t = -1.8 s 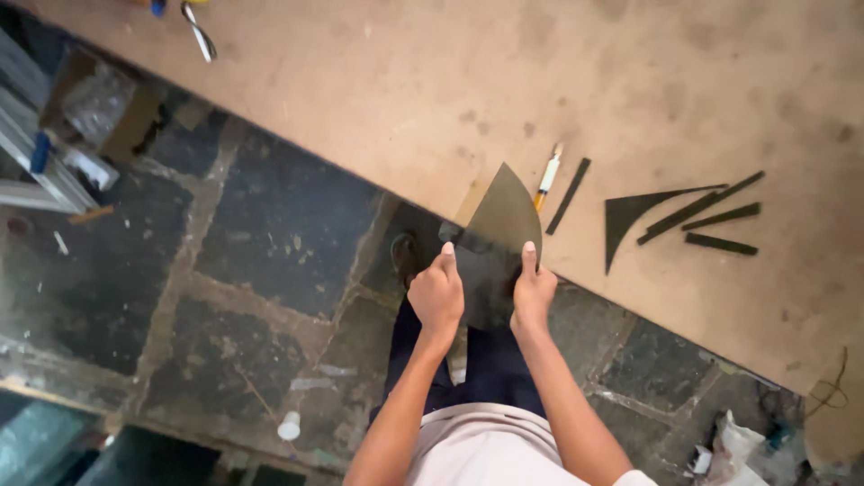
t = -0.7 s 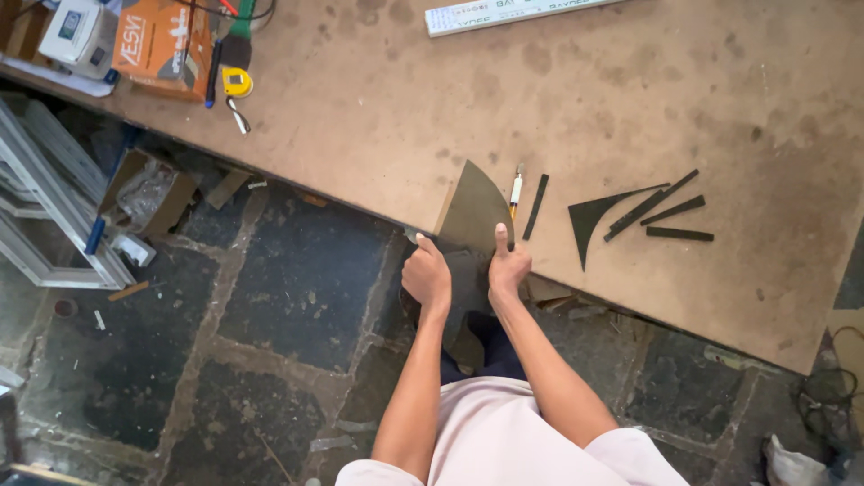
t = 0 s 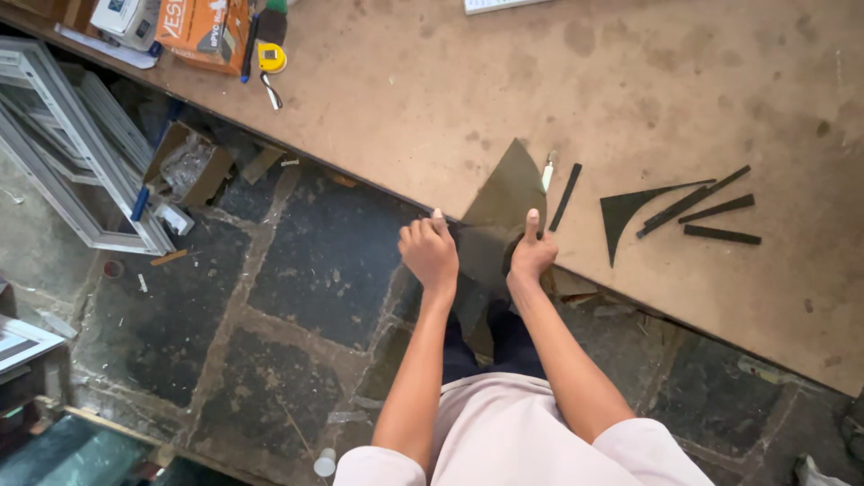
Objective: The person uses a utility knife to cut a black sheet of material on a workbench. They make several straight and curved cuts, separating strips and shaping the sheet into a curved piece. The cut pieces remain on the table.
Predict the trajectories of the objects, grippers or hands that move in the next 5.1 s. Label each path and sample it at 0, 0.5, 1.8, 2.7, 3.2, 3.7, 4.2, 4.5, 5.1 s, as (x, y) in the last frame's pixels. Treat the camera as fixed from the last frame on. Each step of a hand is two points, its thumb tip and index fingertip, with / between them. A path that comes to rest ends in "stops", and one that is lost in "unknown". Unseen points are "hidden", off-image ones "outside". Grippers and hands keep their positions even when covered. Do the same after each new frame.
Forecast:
dark leaf-shaped glass sheet: (497, 227) (483, 220) (546, 205) (574, 245) (563, 246) (530, 236) (451, 260) (466, 269) (464, 281)
left hand: (439, 215)/(437, 228) (435, 213)/(444, 230) (290, 245)/(339, 195) (465, 307)/(467, 276) (478, 304)/(467, 281) (476, 291)/(482, 275) (419, 244)/(429, 248) (441, 232)/(440, 238) (440, 212)/(435, 238)
right hand: (534, 208)/(528, 235) (510, 205)/(517, 236) (578, 201)/(561, 209) (607, 238)/(578, 256) (599, 248)/(575, 268) (552, 264)/(524, 255) (540, 239)/(530, 243) (482, 196)/(497, 215) (475, 205)/(487, 225)

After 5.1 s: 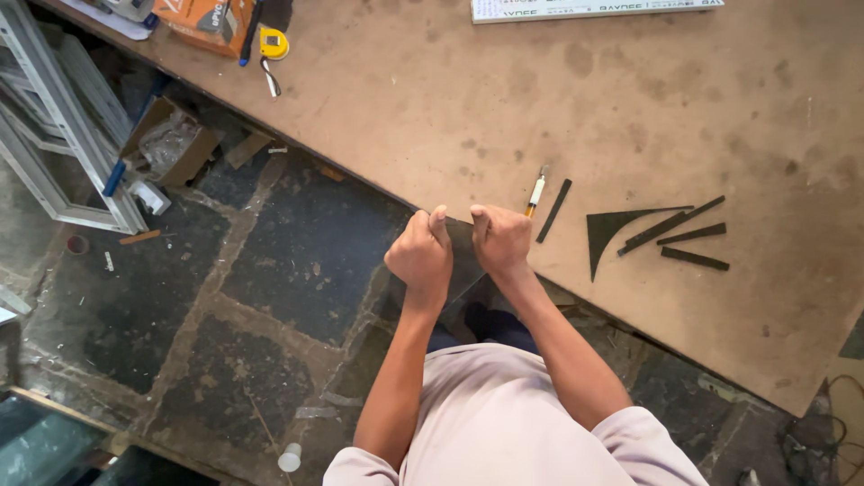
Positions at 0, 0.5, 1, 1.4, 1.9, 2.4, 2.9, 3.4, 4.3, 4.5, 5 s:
dark leaf-shaped glass sheet: (456, 277) (453, 267) (452, 264) (436, 254) (438, 257) (475, 213) (469, 151) (448, 116) stops
glass cutter with white and amber handle: (536, 193) (536, 193) (536, 193) (536, 193) (536, 193) (536, 193) (536, 193) (546, 176) (472, 156) (482, 150) (487, 140)
dark three-pointed glass offcut: hidden hidden (497, 227) (537, 226) (579, 189) (588, 173) stops
left hand: (440, 205)/(431, 232) (439, 176)/(426, 208) (420, 174)/(426, 202) (413, 173)/(414, 193) (447, 189)/(428, 220) (491, 144)/(472, 166) (466, 66)/(450, 95) (446, 105)/(441, 99) (445, 114)/(451, 117) (449, 103)/(459, 108) (443, 86)/(447, 77)
right hand: (475, 202)/(484, 223) (475, 192)/(478, 210) (518, 187)/(499, 221) (550, 193)/(537, 225) (642, 194)/(612, 198) (584, 261)/(567, 270) (562, 246)/(552, 253) (531, 155)/(555, 144) (474, 121)/(477, 109) (481, 102)/(476, 98) (468, 84)/(457, 85)

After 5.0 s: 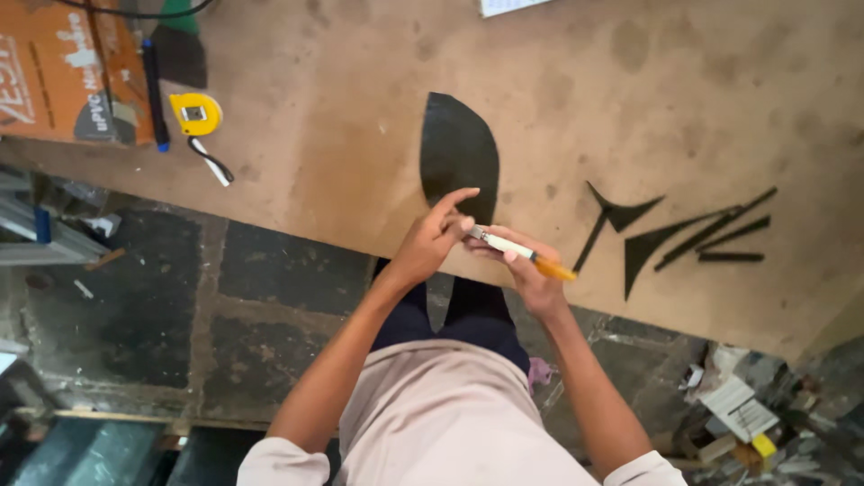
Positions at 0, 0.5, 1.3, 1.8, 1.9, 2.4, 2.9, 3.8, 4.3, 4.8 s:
glass cutter with white and amber handle: (522, 252) (474, 128) (478, 127) (479, 130) (478, 128) (477, 127) (480, 131) (508, 163) (508, 191) (502, 217)
left hand: (467, 218)/(468, 186) (425, 165)/(424, 124) (424, 165)/(425, 127) (424, 166)/(425, 126) (425, 167)/(425, 125) stops
right hand: (510, 247)/(490, 225) (451, 117)/(440, 97) (449, 118)/(435, 101) (448, 118)/(435, 103) (446, 116)/(433, 101) (447, 116)/(432, 101) (455, 122)/(438, 102) (487, 146)/(478, 130) (495, 171)/(492, 152) (496, 194)/(497, 178)

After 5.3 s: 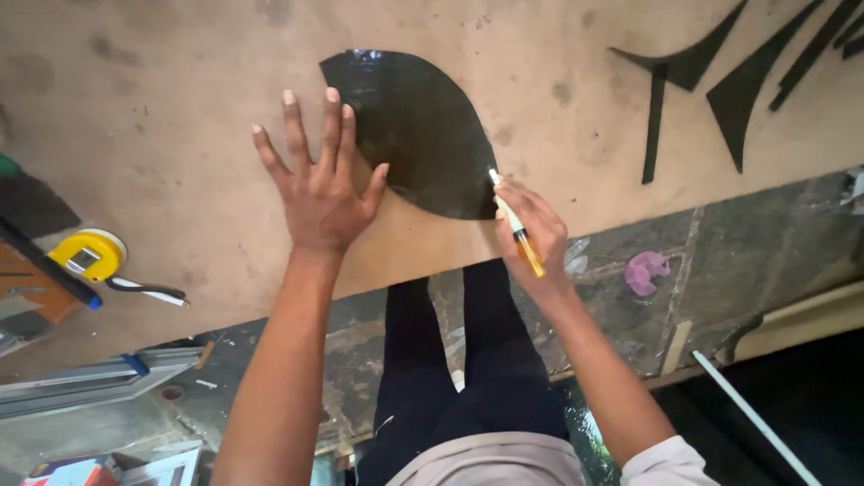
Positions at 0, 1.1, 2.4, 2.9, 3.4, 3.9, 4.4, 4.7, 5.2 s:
dark leaf-shaped glass sheet: (416, 135) (435, 152) (481, 224) (478, 220) (478, 220) (484, 227) (484, 246) stops
glass cutter with white and amber handle: (516, 225) (572, 306) (523, 280) (514, 278) (508, 277) (516, 275) (514, 274) (512, 270) (507, 271)
left hand: (384, 165)/(345, 106) (426, 122)/(360, 74) (493, 202)/(454, 153) (494, 203)/(455, 154) (494, 204)/(456, 154) (493, 206)/(456, 155) (497, 242)/(487, 176) stops
right hand: (504, 214)/(500, 188) (575, 302)/(555, 272) (526, 263)/(500, 269) (518, 259)/(497, 269) (516, 258)/(499, 270) (530, 261)/(501, 262) (523, 258)/(492, 260) (520, 253)/(493, 258) (516, 256)/(492, 260)

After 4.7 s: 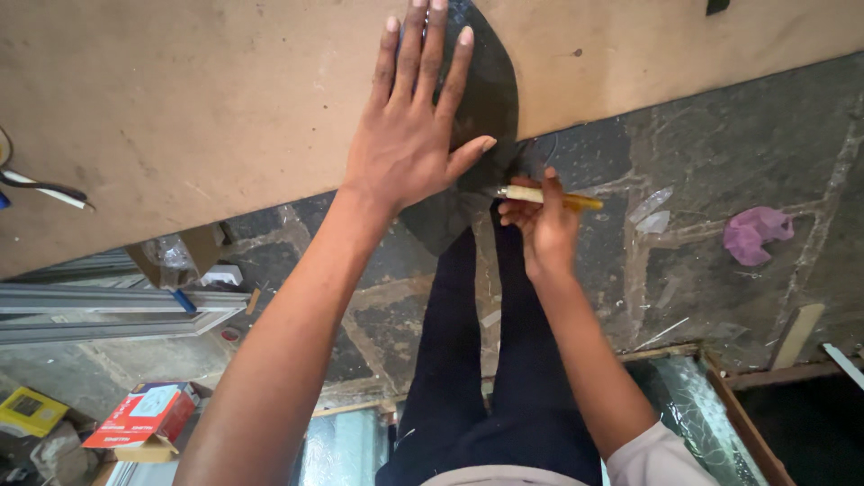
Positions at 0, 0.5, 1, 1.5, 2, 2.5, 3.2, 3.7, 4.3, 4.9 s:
dark leaf-shaped glass sheet: (463, 128) (463, 128) (463, 128) (463, 128) (463, 128) (463, 128) (463, 128) (426, 124) (439, 197) (390, 187)
glass cutter with white and amber handle: (545, 197) (537, 198) (525, 213) (518, 221) (513, 227) (502, 233) (484, 243) (498, 212) (541, 212) (547, 209)
left hand: (495, 136)/(460, 29) (492, 140)/(458, 30) (492, 137)/(455, 28) (490, 138)/(456, 30) (492, 139)/(455, 29) (487, 146)/(462, 37) (480, 160)/(463, 52) (447, 153)/(476, 46) (470, 199)/(501, 94) (444, 222)/(517, 152)
right hand: (555, 172)/(519, 185) (548, 175)/(515, 185) (482, 206)/(481, 210) (482, 211)/(479, 213) (482, 211)/(474, 208) (470, 216)/(467, 219) (453, 226)/(462, 228) (504, 183)/(478, 191) (574, 188)/(525, 200) (568, 190)/(532, 197)

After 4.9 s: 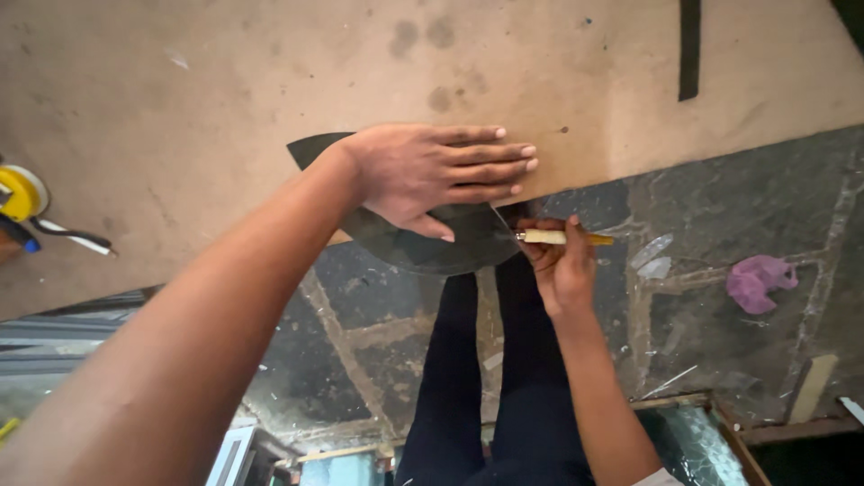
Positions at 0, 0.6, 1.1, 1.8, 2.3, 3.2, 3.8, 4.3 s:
glass cutter with white and amber handle: (558, 238) (554, 244) (551, 239) (521, 249) (525, 246) (536, 243) stops
right hand: (578, 220)/(543, 227) (574, 222)/(542, 231) (564, 221)/(534, 225) (527, 228)/(508, 232) (525, 226)/(510, 224) (543, 225)/(524, 230) (544, 225)/(522, 229) (550, 226)/(525, 228)

